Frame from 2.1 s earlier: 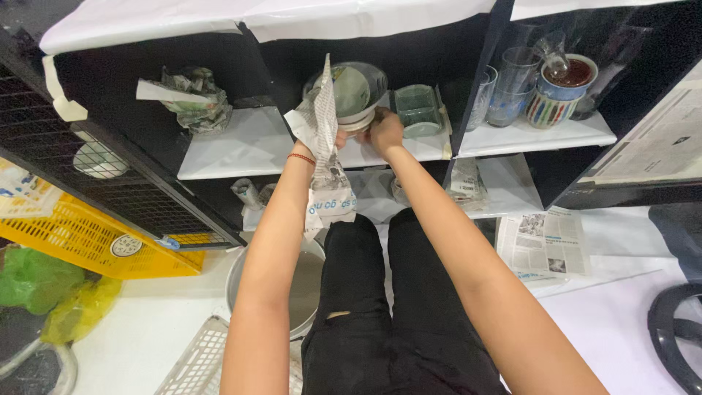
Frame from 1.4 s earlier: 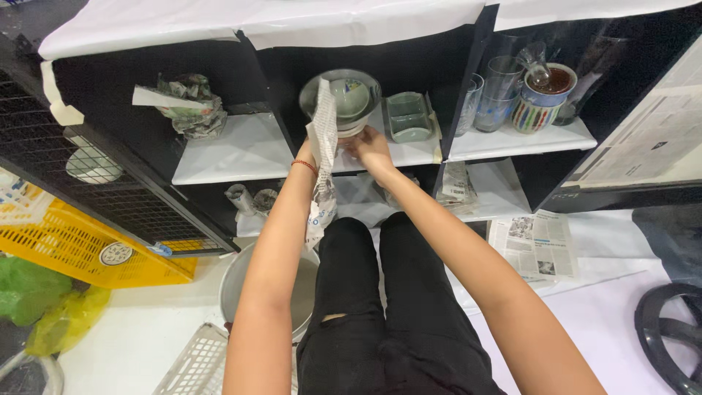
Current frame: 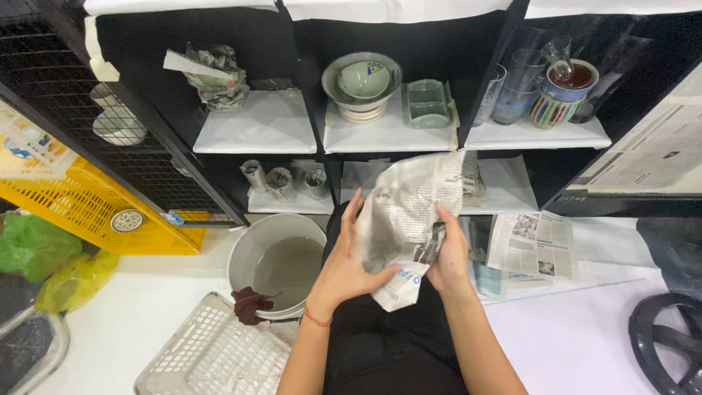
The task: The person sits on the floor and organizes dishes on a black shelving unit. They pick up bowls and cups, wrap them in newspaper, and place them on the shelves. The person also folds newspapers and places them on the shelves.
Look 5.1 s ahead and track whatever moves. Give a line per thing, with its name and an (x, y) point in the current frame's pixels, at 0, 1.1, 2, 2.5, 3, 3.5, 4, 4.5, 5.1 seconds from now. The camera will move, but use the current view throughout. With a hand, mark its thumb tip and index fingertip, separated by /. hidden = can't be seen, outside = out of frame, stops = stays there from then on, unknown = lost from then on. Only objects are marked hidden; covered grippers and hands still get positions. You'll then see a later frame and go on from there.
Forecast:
printed newspaper sheet: (406, 225) (330, 234) (354, 273) (362, 269) (344, 259) (346, 243) (319, 265) (313, 257) (301, 258)
left hand: (396, 271)/(368, 204) (316, 256)/(335, 234) (317, 252)/(294, 234) (311, 242)/(304, 232) (282, 237)/(276, 240) (257, 241)/(225, 240) (296, 250)/(314, 237) (290, 271)/(308, 252) (287, 295)/(301, 257)
right hand: (442, 211)/(425, 204) (363, 262)/(388, 212) (383, 288)/(390, 248) (395, 264)/(423, 252) (397, 266)/(412, 230) (419, 246)/(425, 240) (350, 346)/(345, 335) (340, 290)/(357, 269) (344, 283)/(356, 289)

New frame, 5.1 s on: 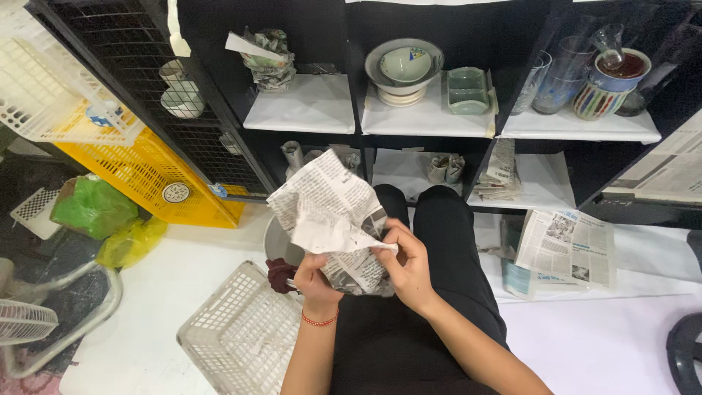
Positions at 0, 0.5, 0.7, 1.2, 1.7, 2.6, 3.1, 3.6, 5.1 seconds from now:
printed newspaper sheet: (335, 223) (346, 228) (356, 230) (370, 246) (367, 240) (393, 229) (381, 254) (392, 271) (515, 229)
left hand: (318, 257)/(334, 225) (327, 243)/(316, 214) (363, 245)/(362, 227) (358, 253)/(362, 240) (365, 237)/(363, 228) (381, 255)/(369, 214) (376, 242)/(384, 223) (383, 267)/(388, 225) (497, 221)/(512, 199)
right hand: (373, 247)/(383, 255) (384, 252)/(393, 256) (392, 244)/(408, 236) (394, 243)/(383, 231) (387, 244)/(404, 216) (400, 224)/(396, 220) (430, 240)/(405, 232) (427, 257)/(401, 259) (543, 233)/(543, 229)

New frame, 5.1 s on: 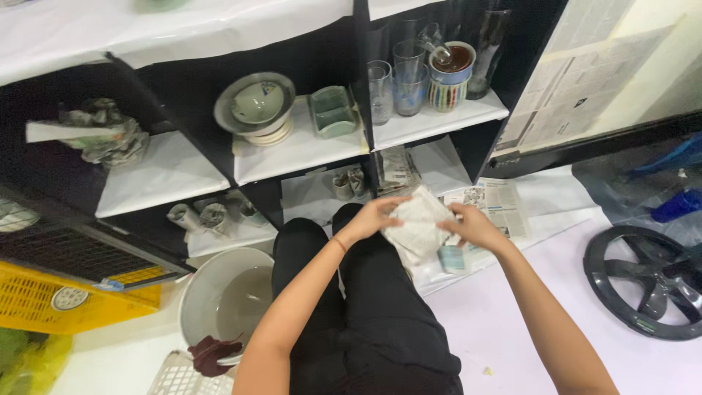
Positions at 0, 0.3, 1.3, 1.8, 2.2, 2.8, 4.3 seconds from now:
printed newspaper sheet: (419, 225) (422, 165) (395, 168) (403, 171) (394, 174) stops
newspaper-wrapped bundle of dishes: (104, 134) (104, 134) (104, 134) (104, 134) (104, 134) (104, 134) (81, 114)
left hand: (399, 224)/(406, 199) (392, 189)/(385, 173) (402, 183)/(390, 165) (406, 180)/(385, 157) (403, 211)/(388, 174) (232, 227)/(208, 203) (68, 134)/(67, 133)
right hand: (439, 225)/(440, 219) (444, 156)/(448, 151) (398, 181)/(397, 166) (414, 171)/(411, 155) (422, 184)/(424, 170) (251, 227)/(240, 208) (102, 113)/(109, 109)

